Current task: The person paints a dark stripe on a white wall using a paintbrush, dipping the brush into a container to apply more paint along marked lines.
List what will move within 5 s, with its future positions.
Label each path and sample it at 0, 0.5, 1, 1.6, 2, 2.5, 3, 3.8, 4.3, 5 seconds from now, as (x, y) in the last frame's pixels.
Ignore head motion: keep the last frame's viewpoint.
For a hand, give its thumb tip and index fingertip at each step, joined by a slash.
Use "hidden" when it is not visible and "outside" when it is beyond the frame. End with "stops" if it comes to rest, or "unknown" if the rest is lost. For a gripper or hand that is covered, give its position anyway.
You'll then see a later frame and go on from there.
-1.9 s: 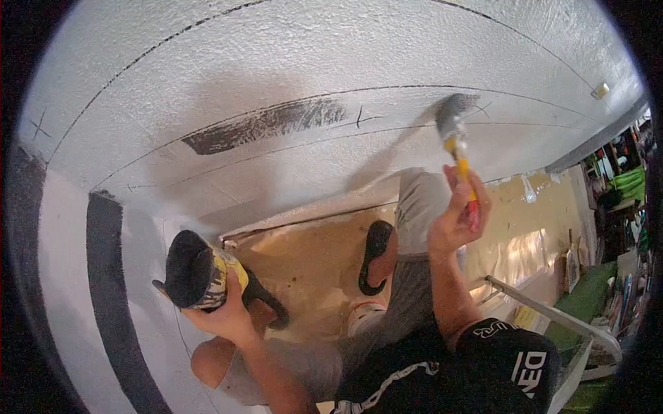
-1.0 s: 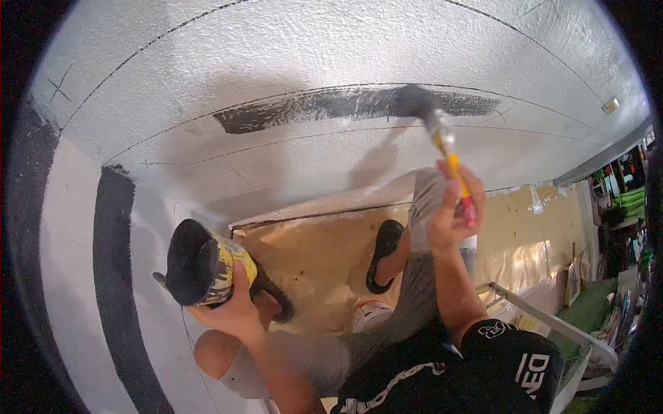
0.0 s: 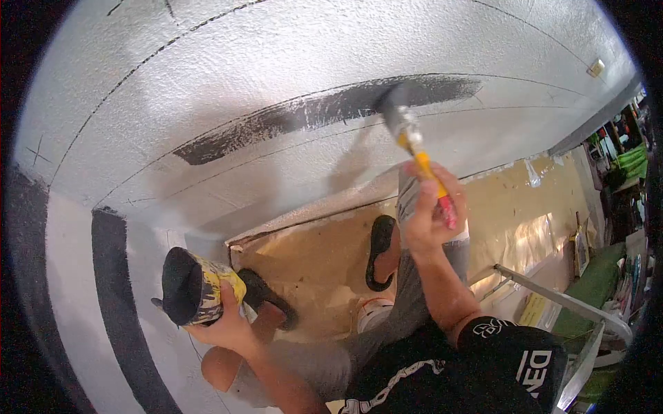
paintbrush with yellow and red handle: (415, 150) (434, 146) (514, 149) (439, 165) (504, 143) (465, 150) (509, 144) (497, 143) (502, 143) (529, 145)
yellow paint container: (202, 288) (203, 288) (207, 286) (209, 285) (207, 287) (211, 285) stops
left hand: (216, 284)/(170, 292) (216, 283)/(182, 290) (220, 280)/(187, 288) (224, 278)/(182, 285) (222, 281)/(180, 289) (226, 279)/(188, 285) (230, 276)/(188, 284) (236, 273)/(189, 281) (232, 275)/(186, 287) (233, 276)/(183, 286)
right hand: (429, 181)/(436, 166) (437, 175)/(448, 161) (522, 180)/(529, 169) (442, 197)/(460, 179) (516, 171)/(519, 158) (467, 179)/(481, 166) (516, 169)/(521, 159) (501, 170)/(509, 160) (502, 171)/(513, 160) (533, 170)/(539, 161)

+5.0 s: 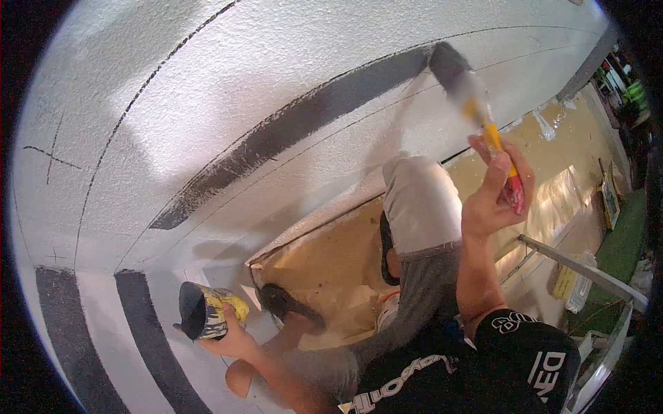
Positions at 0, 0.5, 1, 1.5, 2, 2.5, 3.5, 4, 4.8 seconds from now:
paintbrush with yellow and red handle: (484, 120) (390, 167) (484, 119) (401, 159) (387, 154) (313, 187) (307, 198) (294, 195) (240, 228)
right hand: (495, 154)/(503, 138) (404, 202)/(415, 182) (496, 151)/(506, 136) (424, 193)/(431, 174) (401, 188)/(414, 170) (327, 215)/(325, 198) (323, 228)/(325, 213) (311, 223)/(309, 210) (262, 251)/(248, 237)

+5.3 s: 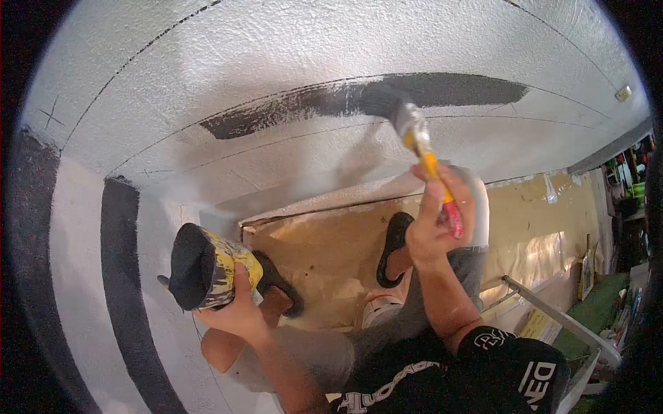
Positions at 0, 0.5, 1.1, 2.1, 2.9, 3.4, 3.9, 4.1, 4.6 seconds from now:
paintbrush with yellow and red handle: (424, 153) (373, 164) (444, 153) (388, 153) (378, 157) (357, 159) (454, 158) (404, 158) (341, 176)
right hand: (425, 183)/(436, 168) (382, 197)/(391, 180) (450, 191)/(457, 175) (394, 185)/(404, 168) (382, 192)/(394, 173) (362, 192)/(372, 175) (468, 202)/(475, 184) (414, 194)/(420, 174) (355, 209)/(365, 189)

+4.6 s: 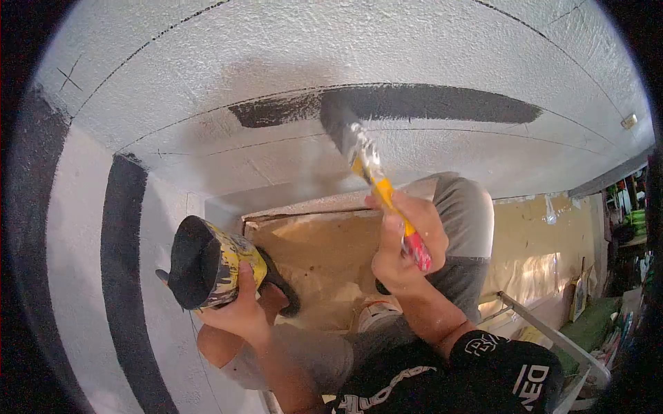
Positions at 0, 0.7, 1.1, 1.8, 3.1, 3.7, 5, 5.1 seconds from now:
paintbrush with yellow and red handle: (374, 176) (466, 166) (421, 164) (441, 157) (410, 157) (386, 165) (475, 167) (428, 172)
right hand: (382, 210)/(397, 191) (474, 200)/(480, 184) (430, 199)/(440, 181) (449, 188)/(455, 174) (415, 189)/(424, 174) (386, 198)/(399, 183) (472, 200)/(485, 188) (423, 205)/(439, 190)

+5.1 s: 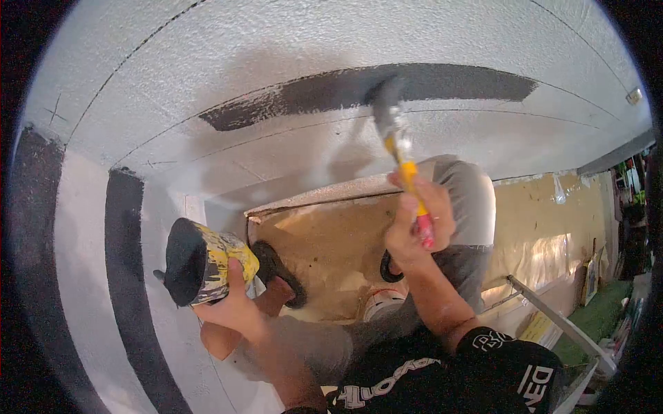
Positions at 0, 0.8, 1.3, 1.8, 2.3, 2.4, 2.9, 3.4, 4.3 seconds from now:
paintbrush with yellow and red handle: (402, 157) (345, 148) (252, 168) (322, 142) (370, 151) (336, 156) (268, 159) (261, 169) (304, 158)
yellow paint container: (209, 262) (198, 265) (196, 268) (196, 269) (195, 270) (195, 270) (196, 272) (194, 275) (197, 271)
left hand: (227, 259)/(191, 263) (227, 264)/(174, 271) (225, 265)/(180, 272) (222, 267)/(179, 274) (220, 268)/(181, 274) (221, 268)/(180, 275) (219, 270)/(178, 278) (220, 271)/(174, 281) (224, 267)/(180, 274)
right hand: (401, 193)/(414, 177) (359, 186)/(367, 166) (266, 191)/(260, 173) (331, 169)/(334, 156) (384, 188)/(392, 169) (351, 192)/(357, 173) (277, 187)/(275, 167) (276, 196)/(272, 178) (321, 193)/(327, 172)

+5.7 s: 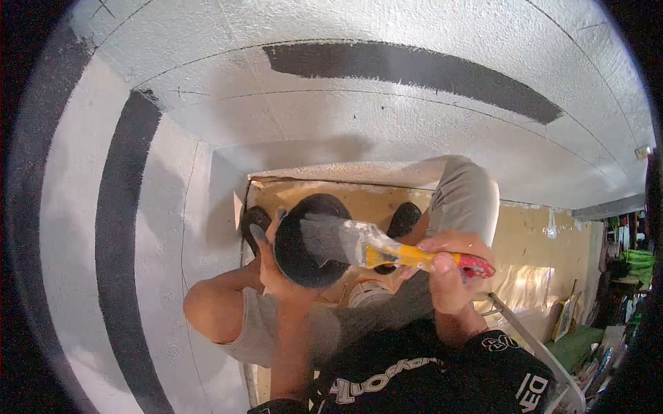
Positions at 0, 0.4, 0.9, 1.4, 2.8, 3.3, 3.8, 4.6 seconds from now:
paintbrush with yellow and red handle: (394, 252) (390, 236) (396, 181) (337, 97) (378, 97) (394, 94) (374, 93) (395, 103)
yellow paint container: (314, 241) (302, 230) (298, 165) (282, 153) (293, 160) stops
left hand: (264, 241)/(286, 209) (291, 243)/(277, 199) (327, 194)/(242, 151) (313, 169)/(232, 152) (313, 174)/(239, 163) (319, 176)/(247, 161) (320, 172)/(254, 156) (324, 177)/(251, 159)
right hand: (429, 259)/(423, 249) (453, 252)/(443, 219) (432, 261)/(443, 206) (369, 135)/(353, 120) (408, 133)/(396, 122) (425, 129)/(413, 117) (411, 126)/(396, 119) (430, 136)/(417, 128)

